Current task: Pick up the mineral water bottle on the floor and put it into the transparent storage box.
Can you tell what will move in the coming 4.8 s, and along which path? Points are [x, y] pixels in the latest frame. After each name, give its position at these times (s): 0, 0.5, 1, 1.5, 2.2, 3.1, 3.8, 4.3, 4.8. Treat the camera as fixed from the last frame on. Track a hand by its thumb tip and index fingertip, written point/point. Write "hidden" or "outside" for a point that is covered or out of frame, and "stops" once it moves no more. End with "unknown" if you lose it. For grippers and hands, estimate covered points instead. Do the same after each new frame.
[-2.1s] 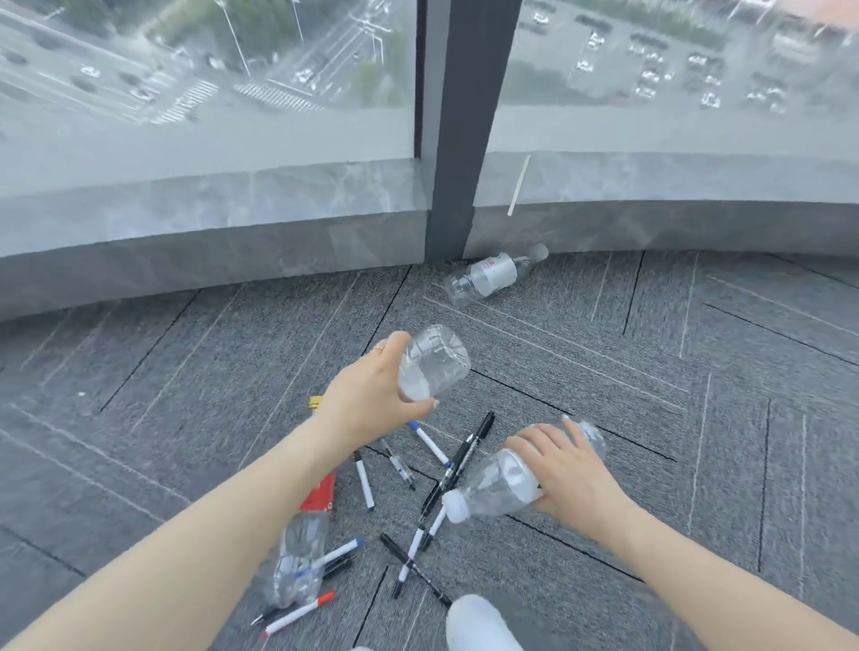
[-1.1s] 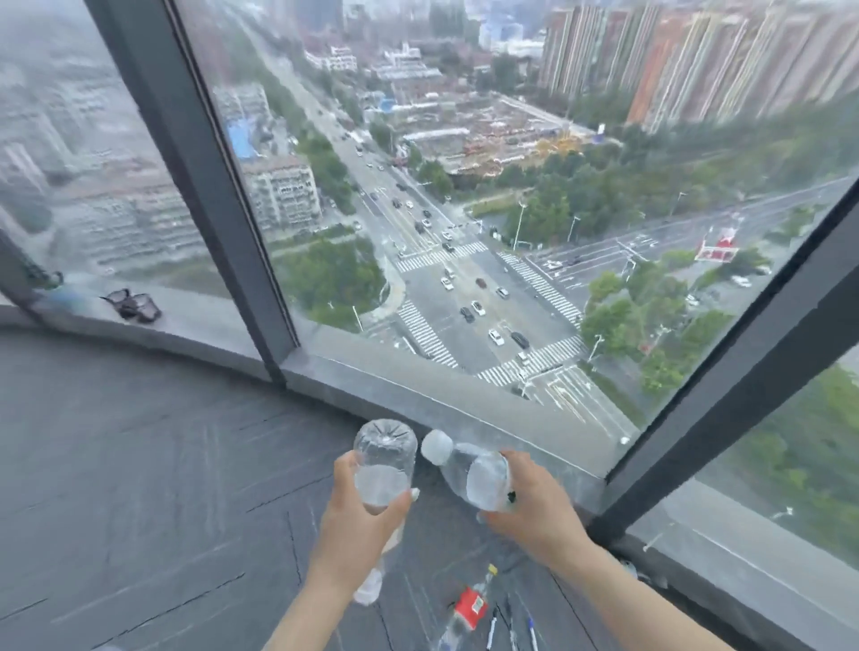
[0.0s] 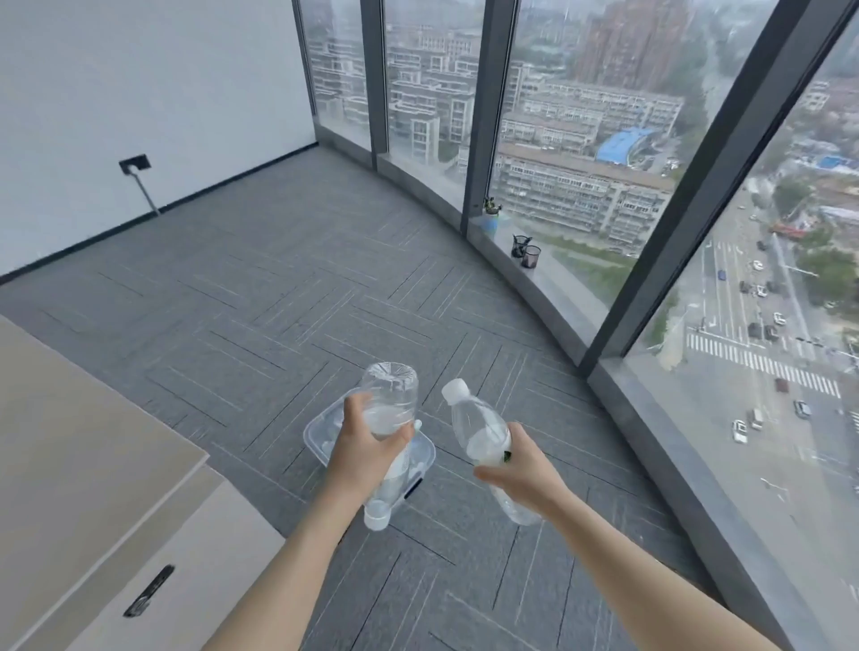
clear water bottle with white label: [387, 440] [329, 448] [308, 500] [314, 494] [362, 438] [362, 438] [362, 438] hidden hidden
clear water bottle with white and green label: [490, 450] [435, 431] [417, 451] [349, 459] [349, 459] [349, 459] [349, 459] hidden hidden
left hand: [413, 421]/[376, 390] [322, 386]/[290, 377] [297, 405]/[269, 411] [302, 399]/[281, 399] [325, 384]/[307, 396] [407, 427]/[407, 427] [613, 631]/[612, 635] outside outside
right hand: [476, 470]/[489, 441] [397, 419]/[412, 398] [369, 407]/[390, 387] [365, 406]/[388, 391] [384, 416]/[401, 407] [465, 470]/[474, 472] outside outside outside

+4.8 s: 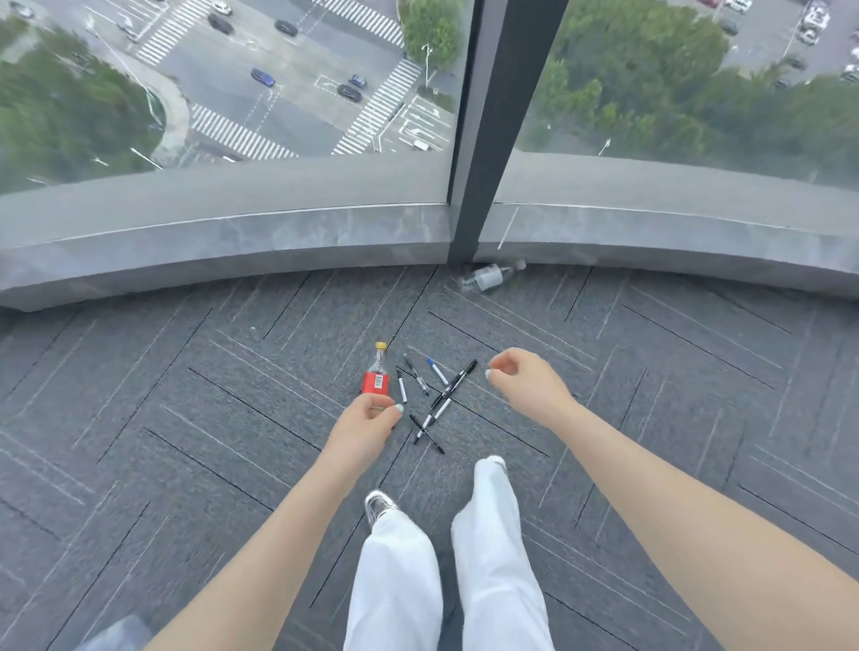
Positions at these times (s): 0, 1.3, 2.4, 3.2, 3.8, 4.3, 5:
red-label bottle with yellow cap: [376, 385] [371, 401] [355, 411] [167, 542] outside outside outside
clear water bottle with white cap: [489, 278] [493, 279] [420, 331] [237, 391] outside outside outside
left hand: [399, 405]/[397, 401] [392, 378]/[362, 357] [367, 377]/[330, 368] outside unknown
right hand: [487, 368]/[487, 365] [483, 293]/[470, 268] [397, 344]/[403, 316] outside unknown

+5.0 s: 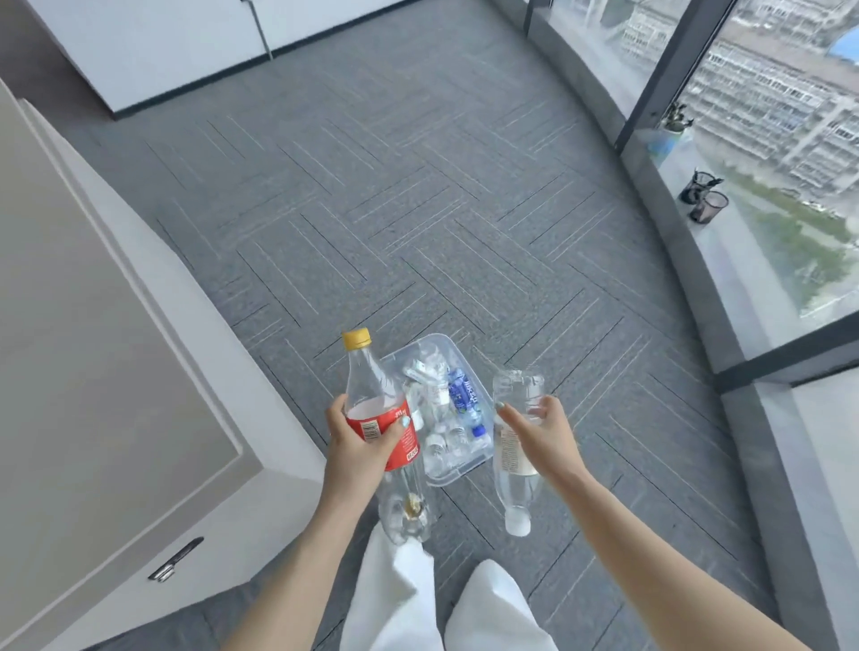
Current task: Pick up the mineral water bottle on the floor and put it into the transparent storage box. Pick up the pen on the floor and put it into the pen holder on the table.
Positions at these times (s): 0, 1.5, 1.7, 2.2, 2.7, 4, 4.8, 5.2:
red-label bottle with yellow cap: [387, 440] [415, 409] [415, 409] [415, 409] [415, 409] hidden hidden hidden
clear water bottle with white cap: [518, 447] [479, 414] [479, 414] [479, 414] [479, 414] hidden hidden hidden
left hand: [403, 422]/[356, 393] [404, 359]/[385, 352] [403, 369]/[389, 364] [467, 423]/[465, 416] [593, 633]/[587, 613] outside outside outside
right hand: [497, 400]/[530, 394] [471, 396]/[486, 393] [475, 397]/[487, 396] [534, 473]/[541, 473] outside outside outside outside

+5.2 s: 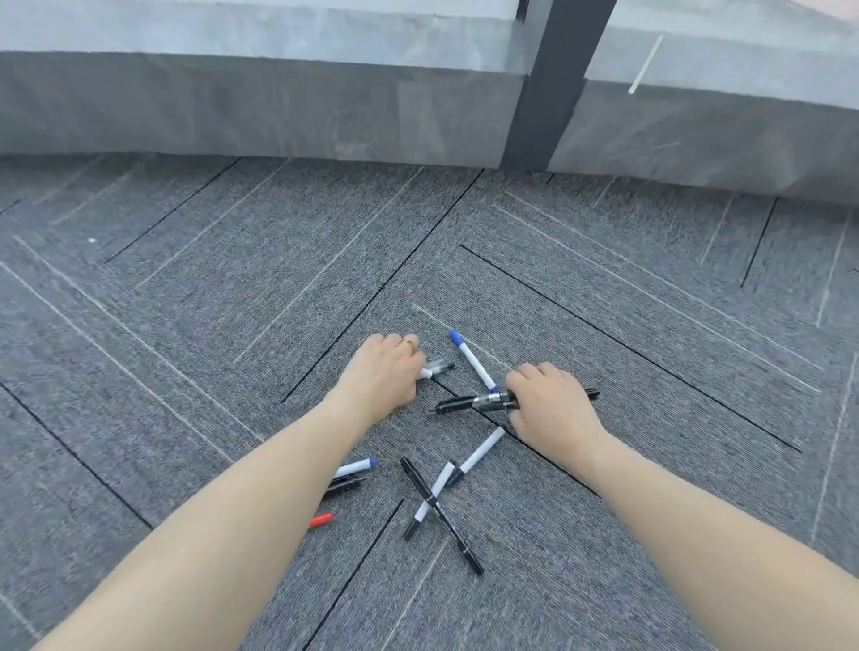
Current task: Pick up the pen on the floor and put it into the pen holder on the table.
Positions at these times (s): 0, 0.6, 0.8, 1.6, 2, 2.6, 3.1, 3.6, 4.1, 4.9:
bunch of pens with red-capped marker: [341, 483] [306, 483] [322, 481] [288, 532] [295, 496] [256, 493] [276, 427] hidden hidden hidden
bunch of black pens with blue-capped marker: [510, 400] [463, 358] [446, 383] [491, 465] [444, 495] [433, 461] [429, 376] hidden hidden hidden
left hand: [415, 367]/[418, 351] [314, 508]/[295, 467] [334, 494]/[316, 470] [304, 543]/[291, 519] [307, 512]/[295, 521] [272, 501]/[255, 515] [293, 417]/[296, 414] unknown
right hand: [507, 396]/[508, 389] [464, 373]/[480, 371] [447, 393]/[459, 398] [487, 470]/[489, 453] [456, 485]/[424, 474] [433, 469]/[428, 449] [421, 394]/[438, 395] unknown

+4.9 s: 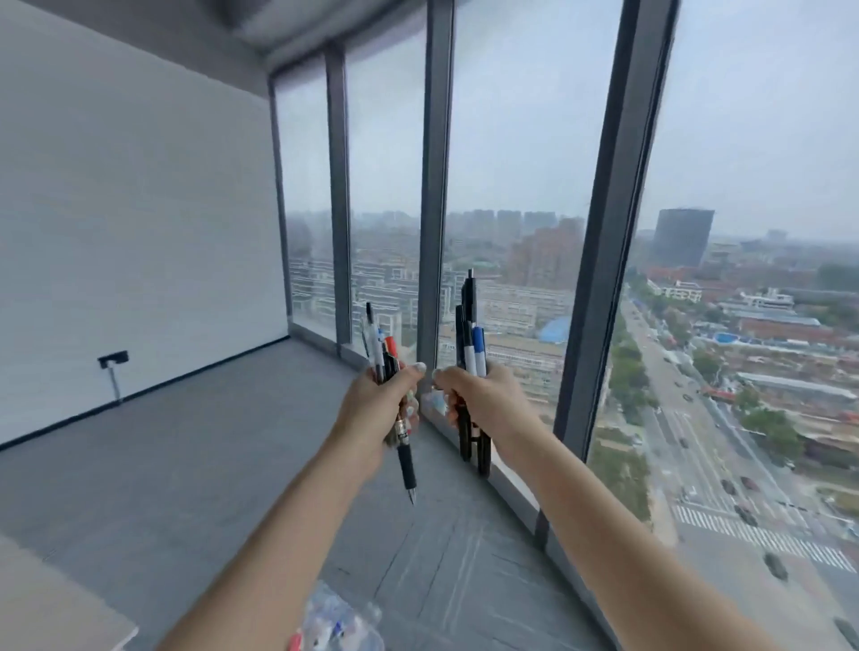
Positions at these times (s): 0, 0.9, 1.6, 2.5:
bunch of pens with red-capped marker: [389, 389] outside outside outside
bunch of black pens with blue-capped marker: [472, 373] outside outside outside
left hand: [422, 367]/[413, 382] outside outside outside
right hand: [438, 376]/[450, 382] outside outside outside

